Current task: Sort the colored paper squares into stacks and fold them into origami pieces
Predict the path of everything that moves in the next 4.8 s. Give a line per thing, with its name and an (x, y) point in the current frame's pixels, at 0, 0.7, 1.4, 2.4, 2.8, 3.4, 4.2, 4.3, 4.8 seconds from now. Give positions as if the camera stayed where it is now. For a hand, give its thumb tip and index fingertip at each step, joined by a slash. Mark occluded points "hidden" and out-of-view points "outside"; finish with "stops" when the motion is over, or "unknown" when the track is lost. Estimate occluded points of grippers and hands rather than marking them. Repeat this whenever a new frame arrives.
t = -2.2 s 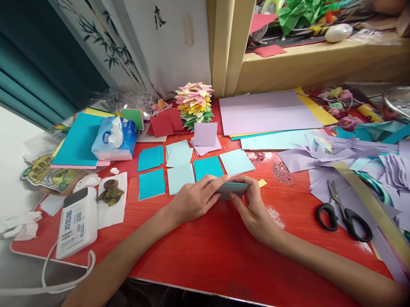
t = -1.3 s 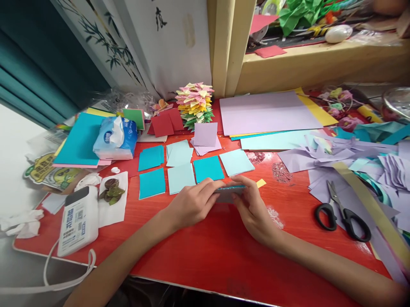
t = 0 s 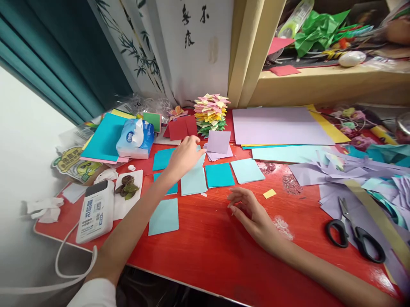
stack of purple and light blue paper squares: (218, 142) (241, 195) (236, 195) (234, 188) (243, 185) (231, 191) stops
left hand: (203, 150)/(197, 144) (235, 185)/(227, 190) (193, 149)/(193, 147) (224, 147)/(224, 148) (240, 195)/(241, 193) (214, 160)/(218, 154) (217, 159)/(218, 156) stops
right hand: (235, 206)/(230, 194) (245, 188)/(239, 179) (242, 191)/(233, 189) (245, 188)/(234, 189) (251, 183)/(238, 184) (242, 192)/(231, 194) (242, 193)/(234, 200) stops

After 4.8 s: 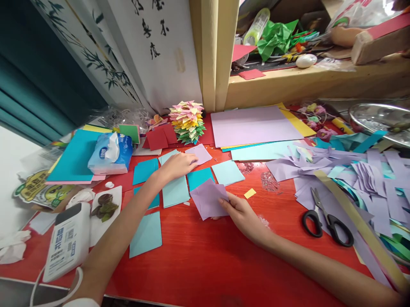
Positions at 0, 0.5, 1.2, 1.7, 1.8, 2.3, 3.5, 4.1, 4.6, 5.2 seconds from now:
stack of purple and light blue paper squares: (210, 200) (212, 197) (217, 180) (218, 190) (219, 187) (219, 197) (216, 204) (211, 210) stops
left hand: (198, 163)/(198, 164) (192, 155)/(191, 157) (200, 171)/(194, 169) (206, 183)/(206, 174) (208, 183)/(204, 169) (205, 198)/(201, 201) (206, 205)/(210, 201) (177, 168)/(179, 162) (175, 169)/(178, 164) (169, 165)/(179, 157)
right hand: (220, 199)/(214, 207) (222, 196)/(212, 193) (232, 185)/(225, 172) (227, 190)/(221, 179) (230, 189)/(223, 179) (225, 200)/(226, 188) (223, 207)/(218, 193) (218, 207)/(211, 204) stops

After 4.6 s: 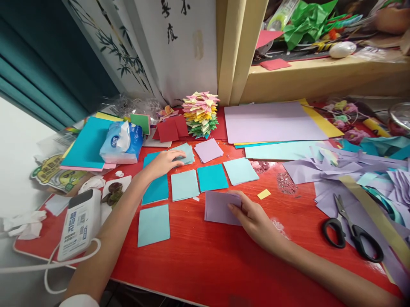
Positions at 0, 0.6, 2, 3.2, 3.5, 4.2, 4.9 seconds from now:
stack of purple and light blue paper squares: (222, 208) (222, 208) (229, 193) (226, 200) (226, 200) (227, 192) (229, 193)
left hand: (186, 162)/(189, 157) (179, 158)/(190, 150) (220, 184)/(221, 172) (185, 162)/(186, 152) (181, 156)/(183, 155) (215, 173)/(207, 180) (220, 178)/(206, 185)

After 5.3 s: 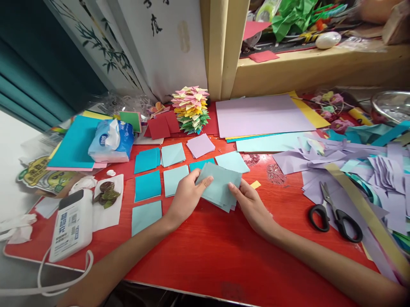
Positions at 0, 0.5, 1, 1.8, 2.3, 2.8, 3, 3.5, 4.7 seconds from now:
stack of purple and light blue paper squares: (219, 186) (221, 188) (223, 188) (224, 191) (224, 192) (214, 207) (204, 221) (182, 217) (179, 220)
left hand: (213, 176)/(211, 181) (215, 196)/(214, 177) (211, 196)/(223, 178) (211, 196)/(220, 177) (211, 196)/(225, 184) (202, 207)/(213, 186) (191, 211)/(203, 197) (171, 209)/(179, 201) (149, 162)/(159, 154)
right hand: (231, 183)/(221, 180) (226, 193)/(225, 183) (227, 196)/(227, 182) (230, 196)/(232, 173) (231, 196)/(228, 180) (220, 205)/(220, 208) (214, 216)/(213, 214) (211, 228)/(201, 213) (209, 233)/(201, 232)

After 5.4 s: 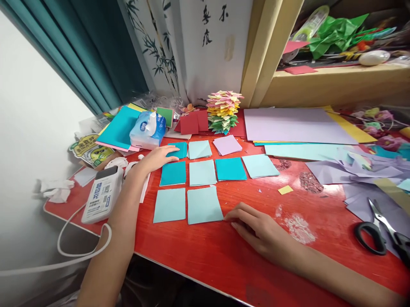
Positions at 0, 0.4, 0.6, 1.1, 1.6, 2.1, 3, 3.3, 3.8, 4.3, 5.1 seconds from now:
stack of teal paper squares: (178, 150) (178, 150) (178, 150) (179, 151) (178, 151) (235, 179) (243, 184) (245, 182) (253, 185) stops
left hand: (180, 157)/(181, 149) (179, 157)/(182, 152) (179, 157)/(182, 151) (174, 150)/(180, 144) (172, 147)/(176, 140) (229, 168)/(216, 170) (231, 168)/(219, 171) (232, 168)/(226, 171) (241, 185)/(240, 177) (236, 185)/(245, 179) (238, 189)/(250, 172)
right hand: (236, 223)/(226, 224) (236, 222)/(226, 225) (235, 222)/(227, 226) (235, 222)/(227, 226) (236, 222)/(226, 225) (248, 195)/(242, 185) (252, 189)/(253, 196) (253, 189)/(254, 199) (256, 191)/(260, 180) (253, 193)/(262, 180) (253, 194)/(257, 175)

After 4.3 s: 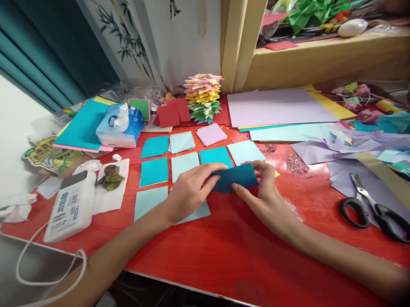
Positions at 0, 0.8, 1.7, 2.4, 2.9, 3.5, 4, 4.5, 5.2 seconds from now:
stack of teal paper squares: (234, 178) (236, 176) (228, 191) (224, 198) stops
light blue paper squares: (182, 142) (182, 142) (182, 142) (182, 142) (182, 142) (186, 141) (186, 141) (185, 122) (232, 165)
left hand: (218, 177)/(228, 169) (221, 181)/(233, 161) (216, 183)/(221, 178) (189, 148)/(189, 137) (188, 145)/(190, 140) (190, 148)/(191, 142) (184, 142)/(184, 147) (177, 120)/(174, 128) (225, 156)/(226, 145)
right hand: (238, 184)/(246, 168) (239, 184)/(241, 164) (236, 189)/(233, 169) (234, 192)/(230, 174) (234, 192)/(230, 177) (234, 192)/(230, 179) (235, 192)/(230, 180) (238, 184)/(236, 170) (252, 168)/(244, 167)

